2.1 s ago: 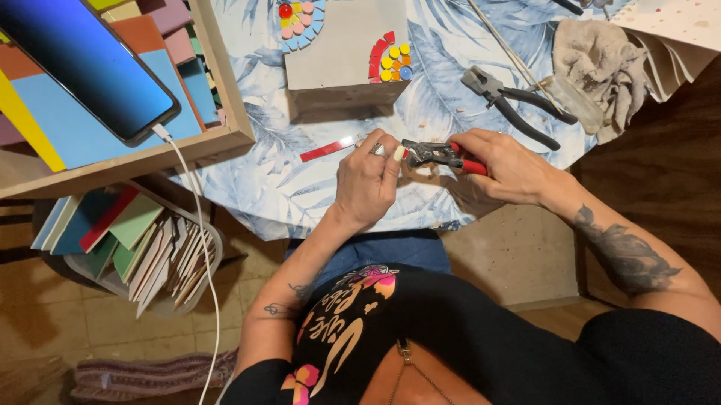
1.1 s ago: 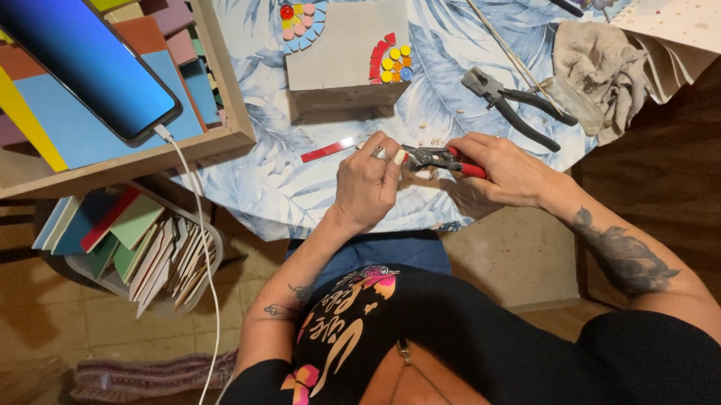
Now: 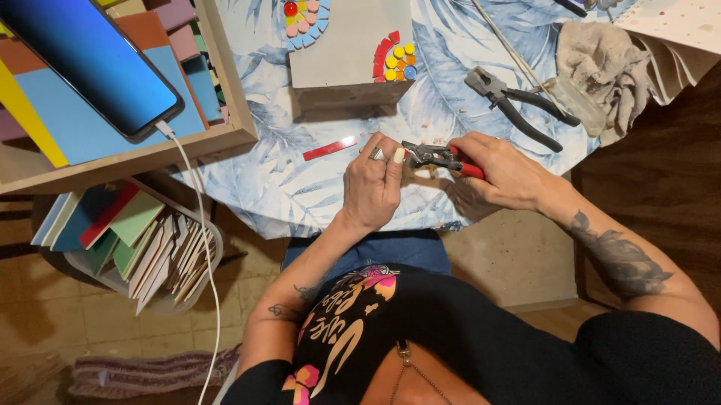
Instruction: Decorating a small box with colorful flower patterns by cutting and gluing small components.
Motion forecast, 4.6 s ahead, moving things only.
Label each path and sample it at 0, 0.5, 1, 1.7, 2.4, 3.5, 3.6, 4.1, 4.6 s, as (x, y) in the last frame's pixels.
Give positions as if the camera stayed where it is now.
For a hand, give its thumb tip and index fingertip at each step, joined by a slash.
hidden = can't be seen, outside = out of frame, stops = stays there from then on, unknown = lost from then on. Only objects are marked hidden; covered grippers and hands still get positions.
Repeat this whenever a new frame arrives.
small red tile piece: (406, 154) (406, 153) (403, 152) (407, 154) (406, 151) (425, 120) (421, 105) outside outside
left hand: (398, 153)/(402, 166) (397, 151)/(403, 167) (394, 152)/(402, 172) (399, 152)/(404, 167) (396, 148)/(402, 167) (418, 108)/(420, 130) (409, 94)/(416, 114) (368, 149)/(356, 127) (358, 133)/(356, 126)
right hand: (466, 177)/(448, 150) (464, 181)/(449, 153) (461, 180)/(447, 153) (466, 183)/(450, 155) (462, 181)/(451, 155) (432, 123)/(424, 122) (431, 107)/(425, 107) (415, 1)/outside outside

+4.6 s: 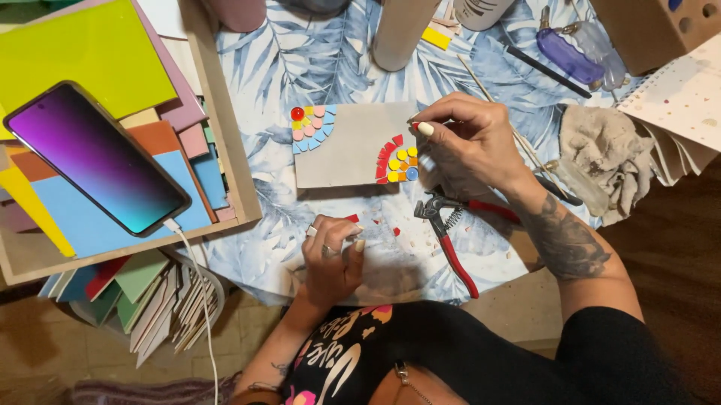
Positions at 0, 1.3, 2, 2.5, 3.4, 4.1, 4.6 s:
small red tile piece: (412, 123) (410, 127) (410, 131) (408, 138) (406, 140) (404, 141) (411, 129)
left hand: (360, 246)/(359, 231) (353, 238)/(357, 231) stops
right hand: (422, 123)/(417, 118) (419, 128)/(415, 125) (417, 134)/(418, 124) (416, 135)/(413, 130) (412, 134)/(410, 133) (408, 130)/(398, 132) (420, 126)/(404, 126)

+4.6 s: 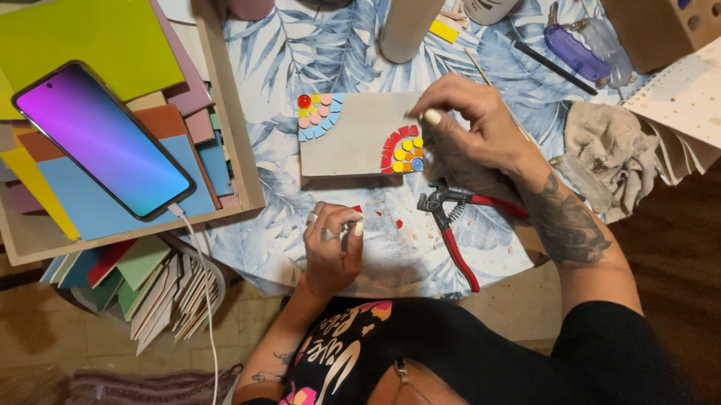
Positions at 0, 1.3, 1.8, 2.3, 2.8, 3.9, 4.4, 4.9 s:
small red tile piece: (419, 117) (442, 123) (436, 124) (436, 121) (432, 126) (422, 124) stops
left hand: (356, 224)/(358, 217) (385, 336)/(379, 276) (381, 254)/(357, 242) (353, 245)/(338, 233) (352, 242)/(337, 232) (348, 238)/(334, 227) (348, 234)/(337, 225) (345, 231)/(336, 224)
right hand: (428, 114)/(412, 114) (445, 126)/(446, 109) (440, 126)/(440, 119) (442, 123)/(437, 115) (436, 130)/(433, 118) (427, 120)/(426, 115) (425, 129)/(424, 121) (419, 122)/(420, 116)

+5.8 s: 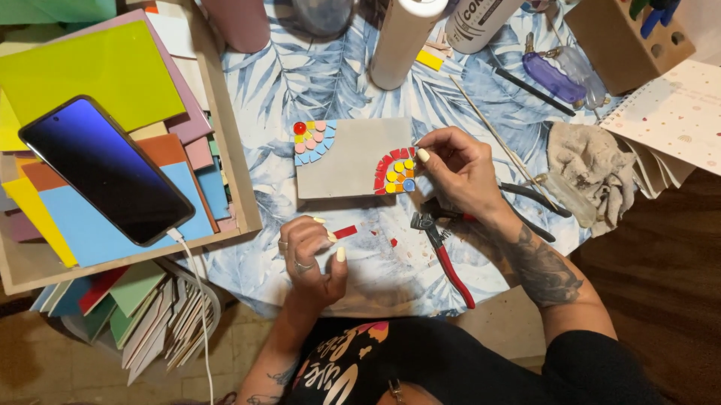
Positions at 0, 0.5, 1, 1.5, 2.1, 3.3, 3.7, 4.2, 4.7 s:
long wooden skewer: (499, 141) (499, 141) (499, 141) (499, 141) (503, 141) (547, 199) (538, 203) stops
left hand: (339, 251)/(331, 244) (340, 252)/(333, 245) (343, 256)/(336, 247) (380, 236)/(362, 211) (365, 241)/(353, 229) (387, 242)/(364, 198) (387, 238)/(365, 197) stops
right hand: (416, 154)/(414, 143) (413, 159)/(414, 147) (413, 156)/(413, 146) (444, 154)/(444, 138) (516, 154)/(524, 150) (501, 197)/(465, 188) (488, 200)/(457, 193) stops

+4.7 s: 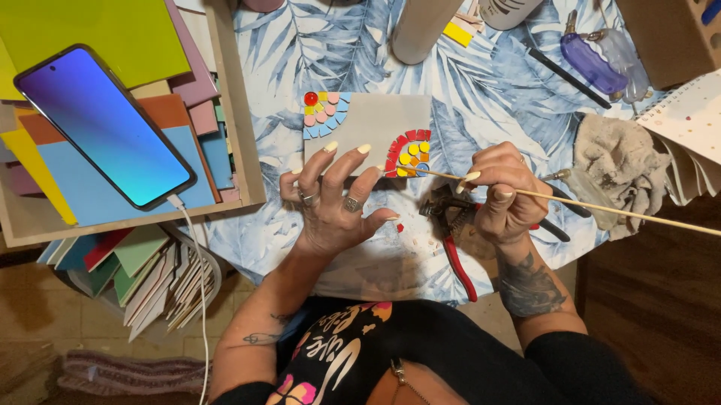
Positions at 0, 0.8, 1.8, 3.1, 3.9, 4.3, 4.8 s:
left hand: (397, 222)/(376, 176) (396, 229)/(374, 185) (398, 231)/(385, 189) (395, 223)/(377, 169) (402, 225)/(387, 159) stops

